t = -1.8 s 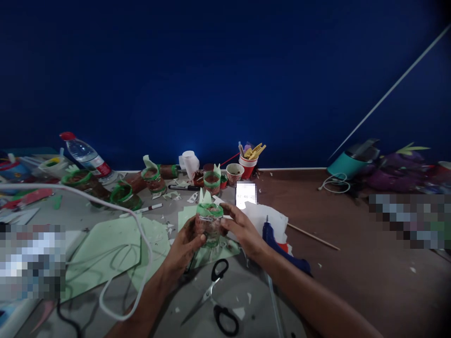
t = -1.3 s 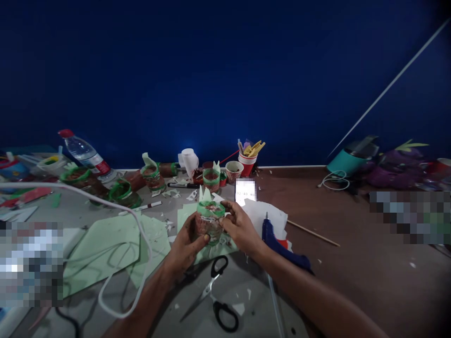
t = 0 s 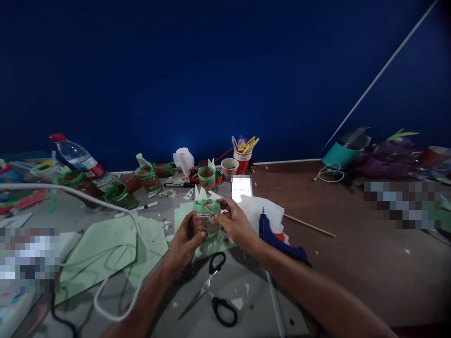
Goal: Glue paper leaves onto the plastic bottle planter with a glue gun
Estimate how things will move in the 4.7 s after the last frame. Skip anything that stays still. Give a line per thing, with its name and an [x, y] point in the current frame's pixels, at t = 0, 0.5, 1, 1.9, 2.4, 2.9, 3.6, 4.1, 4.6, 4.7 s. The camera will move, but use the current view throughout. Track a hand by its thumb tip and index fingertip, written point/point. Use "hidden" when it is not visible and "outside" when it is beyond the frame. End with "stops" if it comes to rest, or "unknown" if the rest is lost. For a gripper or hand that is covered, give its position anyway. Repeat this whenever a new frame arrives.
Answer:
plastic bottle planter with green trim and paper leaves: [207, 219] [207, 218] [200, 213] [185, 205] [188, 206] [188, 208] [195, 212] [196, 213] [189, 209] [190, 209]
blue hot glue gun: [269, 234] [269, 234] [269, 234] [269, 234] [269, 234] [269, 234] [267, 237] [301, 211] [237, 223] [228, 224]
left hand: [206, 231]/[204, 212] [206, 230]/[203, 212] [197, 225]/[197, 209] [178, 212]/[186, 204] [182, 214]/[189, 206] [183, 214]/[189, 204] [191, 220]/[196, 208] [192, 221]/[199, 207] [190, 216]/[188, 203] [192, 217]/[189, 203]
right hand: [215, 214]/[216, 203] [215, 214]/[216, 203] [219, 206]/[217, 198] [221, 235]/[217, 237] [234, 239]/[228, 236] [228, 226]/[224, 226] [283, 251]/[275, 234] [285, 231]/[264, 214] unknown

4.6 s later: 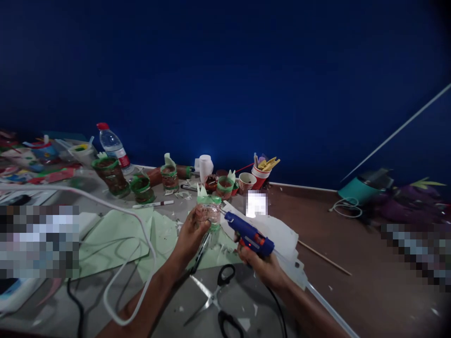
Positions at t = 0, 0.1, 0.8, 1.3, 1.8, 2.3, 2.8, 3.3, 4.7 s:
blue hot glue gun: [258, 236] [248, 235] [243, 240] [243, 239] [243, 240] [242, 241] [242, 240] [240, 243] [240, 243]

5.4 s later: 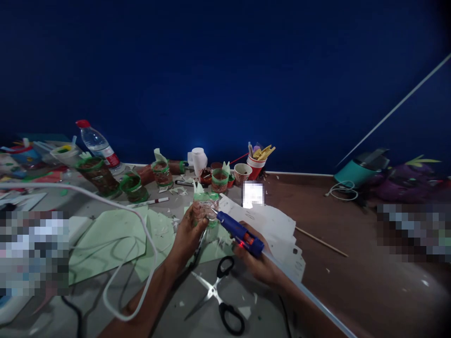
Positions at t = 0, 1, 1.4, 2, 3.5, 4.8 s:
blue hot glue gun: [240, 234] [286, 248] [292, 257] [292, 253] stops
left hand: [209, 216]/[206, 204] [202, 215]/[204, 204] [203, 215]/[205, 204] [203, 215]/[203, 204] [212, 221]/[202, 204] [214, 225]/[202, 205]
right hand: [234, 244]/[235, 240] [302, 263]/[289, 239] [304, 270]/[296, 249] [241, 246]/[235, 246] [223, 216]/[220, 214] [221, 221]/[214, 220]

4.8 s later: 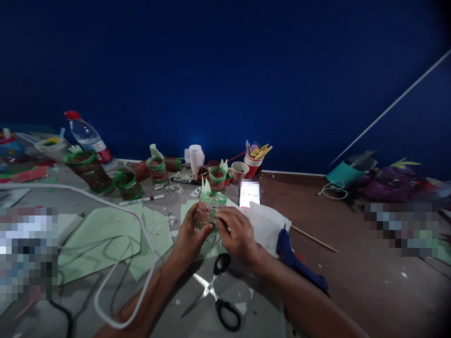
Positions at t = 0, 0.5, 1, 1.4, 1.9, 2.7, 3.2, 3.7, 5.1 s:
left hand: [211, 222]/[199, 203] [212, 222]/[200, 203] [210, 220]/[199, 203] [211, 219]/[199, 202] [203, 212]/[205, 202] [201, 213]/[205, 203] [200, 212]/[205, 203] [203, 215]/[205, 205] [206, 217]/[203, 202]
right hand: [219, 218]/[213, 217] [217, 218]/[209, 217] [219, 218]/[212, 213] [219, 221]/[205, 211] [230, 203]/[224, 199] [224, 211]/[215, 200] [223, 214]/[216, 202] [227, 212]/[218, 208] [214, 228]/[200, 211]

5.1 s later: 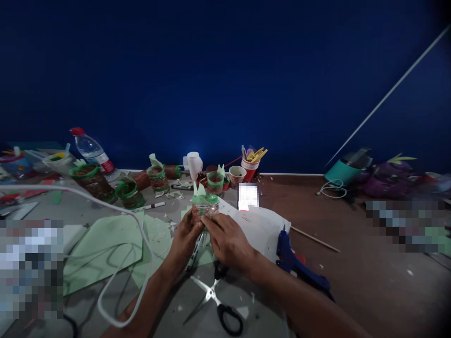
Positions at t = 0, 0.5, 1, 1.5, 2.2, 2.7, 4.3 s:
plastic bottle planter with green trim and paper leaves: [205, 210] [204, 209] [198, 208] [187, 202] [189, 201] [215, 238] [198, 212]
left hand: [204, 221]/[201, 207] [201, 218]/[201, 207] [193, 213]/[199, 206] [180, 208]/[187, 201] [179, 210]/[188, 200] [184, 248]/[211, 219] [180, 223]/[192, 206]
right hand: [212, 232]/[198, 216] [212, 231]/[199, 219] [215, 222]/[216, 225] [223, 218]/[230, 233] [208, 241]/[203, 240] unknown

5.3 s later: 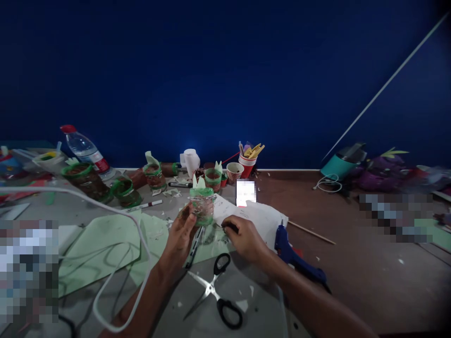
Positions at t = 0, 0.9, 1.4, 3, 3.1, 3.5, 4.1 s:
blue hot glue gun: [285, 246] [285, 246] [285, 246] [283, 247] [283, 247] [299, 240] [249, 233]
right hand: [227, 229]/[220, 229] [231, 240]/[226, 240] [232, 240]/[226, 240] [299, 266]/[292, 249] [299, 266]/[292, 249] [309, 257]/[303, 240] [236, 246]/[235, 229]

